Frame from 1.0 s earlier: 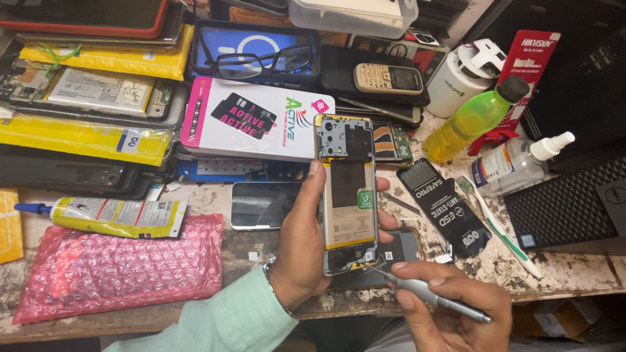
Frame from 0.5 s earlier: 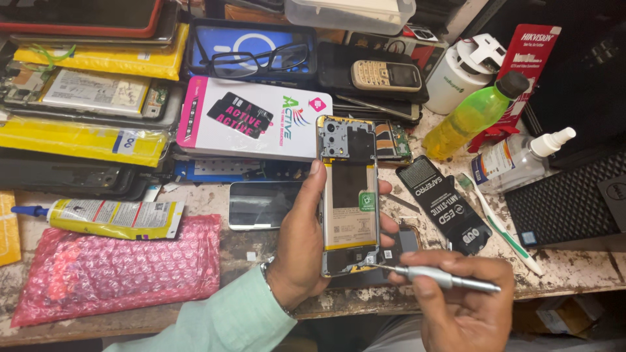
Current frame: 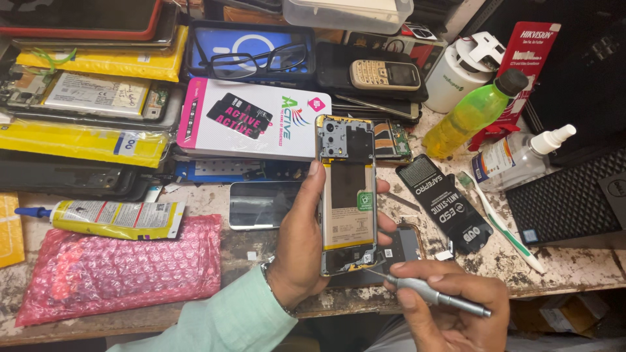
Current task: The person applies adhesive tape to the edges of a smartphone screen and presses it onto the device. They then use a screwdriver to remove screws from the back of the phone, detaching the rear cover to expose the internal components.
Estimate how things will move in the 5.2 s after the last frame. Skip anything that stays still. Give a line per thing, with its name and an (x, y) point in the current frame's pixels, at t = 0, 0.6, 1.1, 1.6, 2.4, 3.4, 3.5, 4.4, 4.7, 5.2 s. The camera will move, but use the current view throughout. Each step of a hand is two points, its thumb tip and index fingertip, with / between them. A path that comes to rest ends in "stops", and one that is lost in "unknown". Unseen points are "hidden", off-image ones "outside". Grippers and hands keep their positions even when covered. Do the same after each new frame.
silver precision screwdriver: (430, 294) (424, 298) (422, 292) (411, 282) (406, 278) (403, 283) (408, 279) (401, 276) (407, 277) (416, 281)
right hand: (408, 283)/(443, 275) (402, 287)/(437, 278) (394, 285)/(436, 275) (411, 285)/(418, 275) (403, 279)/(406, 253) (403, 287)/(404, 258) (406, 289)/(407, 262) (400, 295)/(405, 267) (408, 290)/(409, 261) (429, 305)/(422, 292)

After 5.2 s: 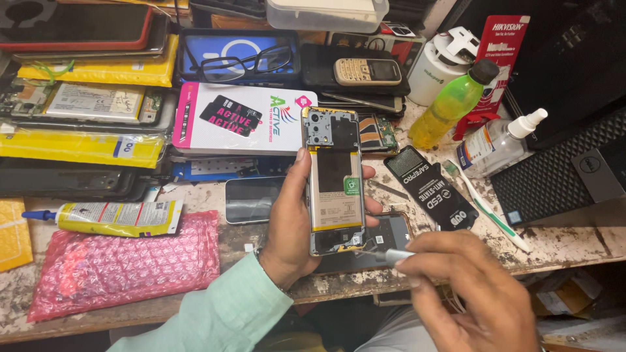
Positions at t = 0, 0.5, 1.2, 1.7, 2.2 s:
smartphone with exposed battery: (335, 181) (324, 179) (341, 177) (414, 199) (400, 199)
silver precision screwdriver: (405, 259) (413, 202) (389, 197) hidden hidden
left hand: (299, 151)/(358, 151) (288, 152)/(343, 147) (321, 156)/(348, 142) (414, 243)/(399, 150) (397, 247)/(365, 156)
right hand: (418, 281)/(410, 268) (417, 214)/(429, 211) (391, 196)/(397, 189) (484, 218)/(464, 172) (448, 253)/(449, 218)

